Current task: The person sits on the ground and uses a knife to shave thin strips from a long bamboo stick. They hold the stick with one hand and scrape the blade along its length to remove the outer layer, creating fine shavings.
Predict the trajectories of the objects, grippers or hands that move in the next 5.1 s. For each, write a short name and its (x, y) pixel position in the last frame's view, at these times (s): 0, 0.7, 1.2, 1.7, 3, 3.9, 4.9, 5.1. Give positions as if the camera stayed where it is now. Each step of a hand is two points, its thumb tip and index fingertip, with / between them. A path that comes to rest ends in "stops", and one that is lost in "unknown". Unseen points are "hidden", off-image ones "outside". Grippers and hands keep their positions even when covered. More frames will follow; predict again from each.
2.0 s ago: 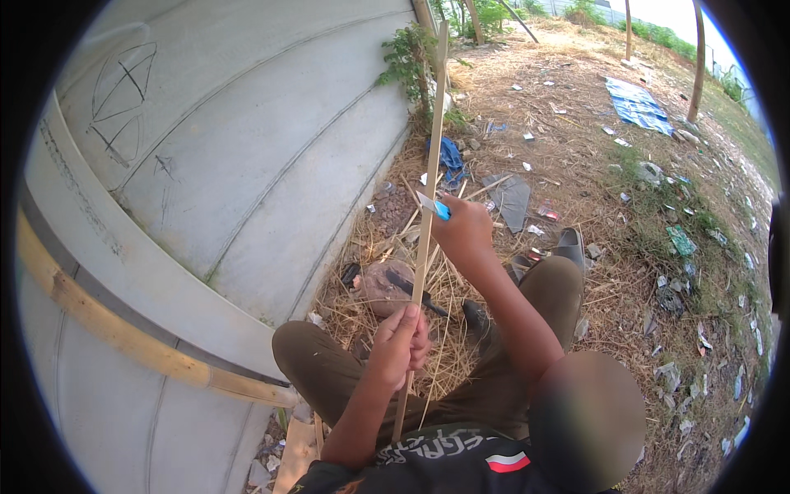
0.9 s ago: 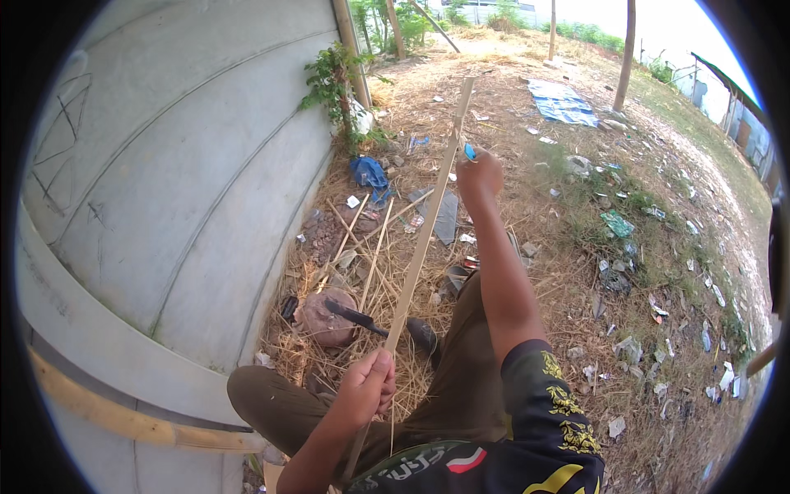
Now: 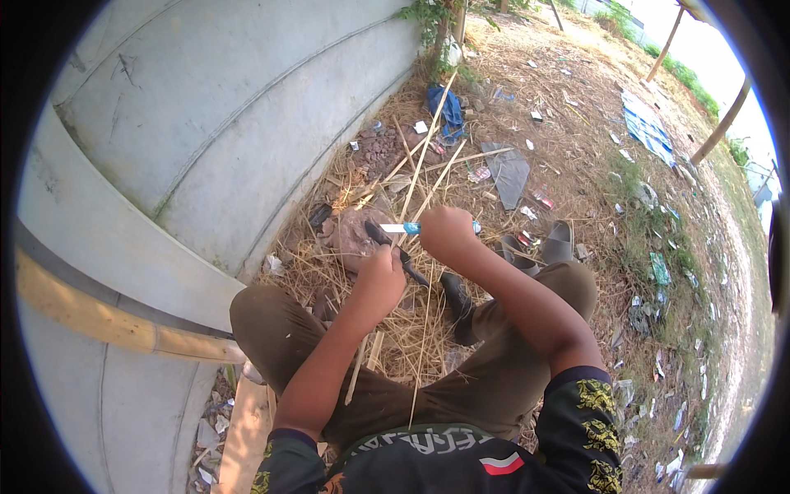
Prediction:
long flat bamboo strip: (396, 237) (444, 273) (429, 238) (409, 232) (426, 256) (426, 262) (401, 231) (401, 227)
blue utility knife: (415, 228) (532, 170) (481, 186) (455, 224) (472, 193) (475, 192) (410, 253) (409, 249)
left hand: (397, 249)/(393, 263) (424, 310)/(413, 321) (411, 277)/(407, 298) (403, 260)/(402, 279) (411, 293)/(404, 308) (409, 302)/(400, 318) (390, 275)/(393, 296) (390, 274)/(393, 296)
right hand: (431, 231)/(435, 233) (534, 185)/(536, 188) (482, 193)/(490, 195) (447, 229)/(455, 235) (480, 211)/(481, 209) (486, 204)/(484, 206) (421, 256)/(425, 255) (421, 250)/(427, 251)

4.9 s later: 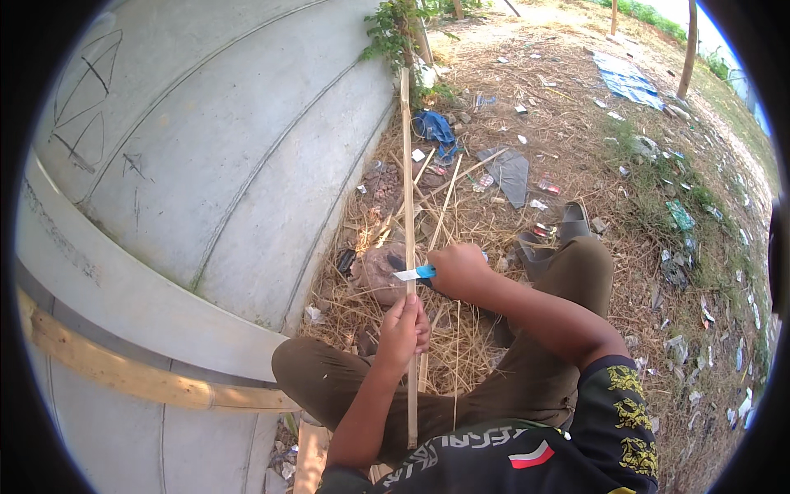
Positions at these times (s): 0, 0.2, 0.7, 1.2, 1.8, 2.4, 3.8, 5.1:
long flat bamboo strip: (410, 253) (409, 250) (419, 262) (471, 273) (439, 260) (444, 267) (270, 264) (268, 243)
blue utility knife: (427, 272) (429, 268) (446, 242) (524, 162) (479, 177) (480, 184) (430, 325) (416, 297)
large black knife: (399, 264) (399, 264) (399, 264) (399, 264) (399, 264) (399, 264) (399, 264) (418, 278)
left hand: (410, 294)/(418, 312) (409, 293)/(417, 312) (421, 289)/(428, 308) (452, 322)/(450, 342) (434, 313)/(434, 332) (435, 315)/(431, 326) (281, 235)/(308, 239) (261, 230)/(279, 225)
right hand: (437, 271)/(442, 270) (437, 267)/(443, 266) (448, 236)/(452, 237) (523, 173)/(522, 176) (483, 197)/(485, 197) (486, 193)/(486, 195) (432, 326)/(441, 321) (449, 314)/(457, 305)

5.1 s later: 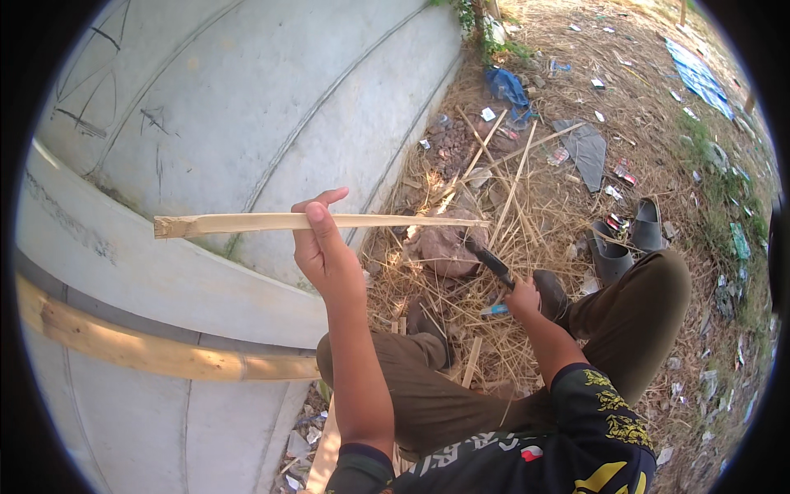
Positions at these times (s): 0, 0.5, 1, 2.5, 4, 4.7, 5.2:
long flat bamboo strip: (323, 221) (326, 214) (329, 209) (337, 185) (311, 211) (325, 210) (317, 223)
large black knife: (494, 264) (492, 269) (504, 237) (471, 174) (433, 239) (453, 267) (425, 258)
left hand: (315, 206)/(340, 196) (229, 202)/(278, 221) (216, 192)/(269, 209) (236, 168)/(290, 163) (218, 191)/(263, 193) (227, 189)/(277, 197) (191, 209)/(251, 235)
right hand: (507, 296)/(517, 287) (500, 289)/(503, 301) (529, 241)/(535, 244) (465, 225)/(464, 239) (455, 264)/(460, 280) (463, 290)/(468, 305) (431, 272)/(442, 280)

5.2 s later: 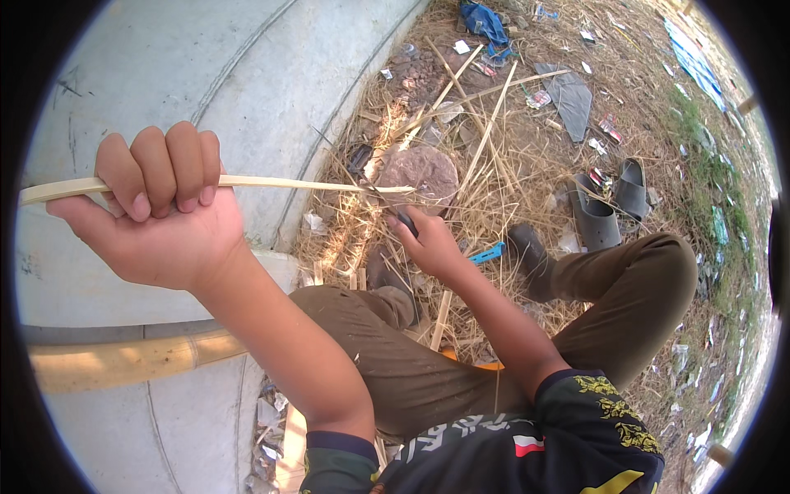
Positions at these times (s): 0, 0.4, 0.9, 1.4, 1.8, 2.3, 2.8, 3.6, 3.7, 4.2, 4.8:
long flat bamboo strip: (235, 180) (226, 174) (204, 200) (202, 215) (197, 193) (227, 188) (231, 184) (235, 172) (229, 172) (198, 170) (212, 158)
large black knife: (397, 215) (423, 228) (431, 230) (416, 218) (438, 199) (376, 196) (384, 213) (391, 220) (388, 214) (395, 208) (394, 211)
left hand: (55, 208)/(138, 220) (56, 197)/(139, 193) (48, 244)/(116, 220) (36, 308)/(77, 277) (45, 256)/(118, 243) (46, 277)/(134, 229) (36, 252)/(136, 220) (38, 247)/(140, 195) (37, 241)/(135, 177) (49, 219)/(110, 139) (49, 203)/(133, 123)
right hand: (397, 222)/(409, 231) (423, 237)/(432, 249) (440, 258)/(449, 261) (411, 246)/(415, 254) (423, 223)/(426, 234) (392, 232)/(398, 239) (391, 239)/(402, 249) (391, 238)/(398, 255) (392, 238)/(396, 253) (409, 213)/(403, 230) (404, 216)/(398, 232)

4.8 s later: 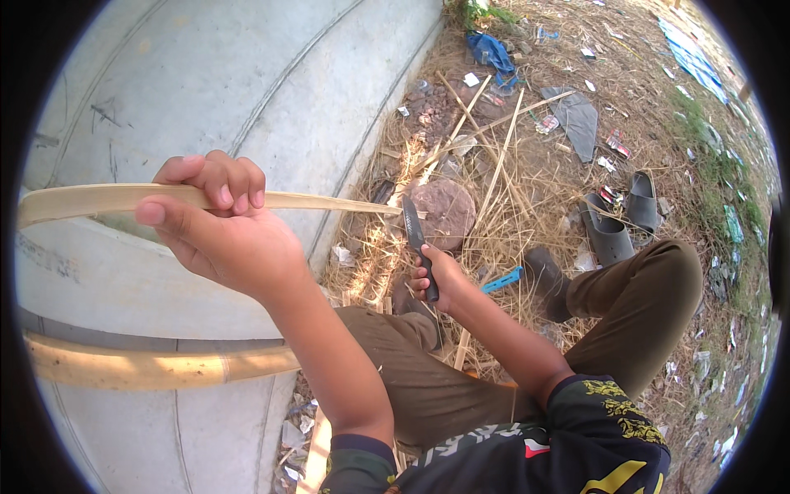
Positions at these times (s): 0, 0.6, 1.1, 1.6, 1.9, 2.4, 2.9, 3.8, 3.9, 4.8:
long flat bamboo strip: (265, 199) (266, 196) (239, 192) (262, 203) (253, 237) (259, 250) (332, 176) (536, 253) (539, 249) (492, 255)
blue utility knife: (501, 282) (501, 282) (501, 282) (501, 282) (501, 282) (496, 299) (550, 216) (694, 332) (707, 313) (563, 233)
large black knife: (417, 242) (411, 227) (418, 225) (428, 229) (461, 236) (494, 260) stops
left hand: (131, 217)/(199, 167) (128, 209)/(203, 162) (137, 213)/(219, 178) (128, 221)/(201, 183) (104, 271)/(147, 242) (118, 334)/(130, 298) (190, 296)/(192, 275) (540, 277)/(524, 274) (550, 260)/(557, 278) (497, 259)/(505, 280)
right hand: (424, 246)/(419, 261) (421, 238)/(419, 256) (426, 232)/(425, 250) (433, 257)/(444, 256) (476, 263)/(482, 254) (491, 301)/(493, 294) (530, 163)/(516, 169) (536, 122)/(552, 164) (540, 134)/(550, 169) (530, 192)/(535, 195)

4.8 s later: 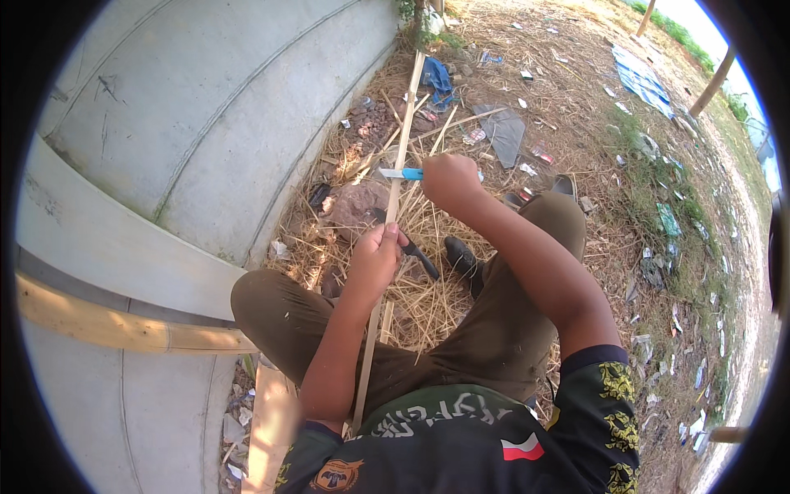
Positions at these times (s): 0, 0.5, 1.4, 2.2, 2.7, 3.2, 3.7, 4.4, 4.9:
long flat bamboo strip: (390, 222) (416, 235) (389, 223) (399, 216) (388, 225) (404, 217) (398, 225) (371, 219) (354, 212)
blue utility knife: (417, 174) (472, 124) (423, 178) (440, 154) (421, 170) (459, 130) (457, 133) (500, 116) (493, 117)
left hand: (394, 225)/(403, 244) (418, 250)/(418, 271) (389, 225)/(396, 247) (393, 235)/(399, 258) (389, 230)/(395, 253) (399, 238)/(403, 261) (394, 240)/(396, 265) (364, 203)/(378, 226) (364, 184)/(375, 200)
right hand: (430, 178)/(436, 181) (479, 136)/(480, 135) (432, 176)/(437, 179) (442, 162)/(449, 162) (429, 173)/(432, 176) (450, 148)/(451, 152) (447, 147)/(448, 151) (451, 113)/(458, 138) (444, 115)/(461, 141)

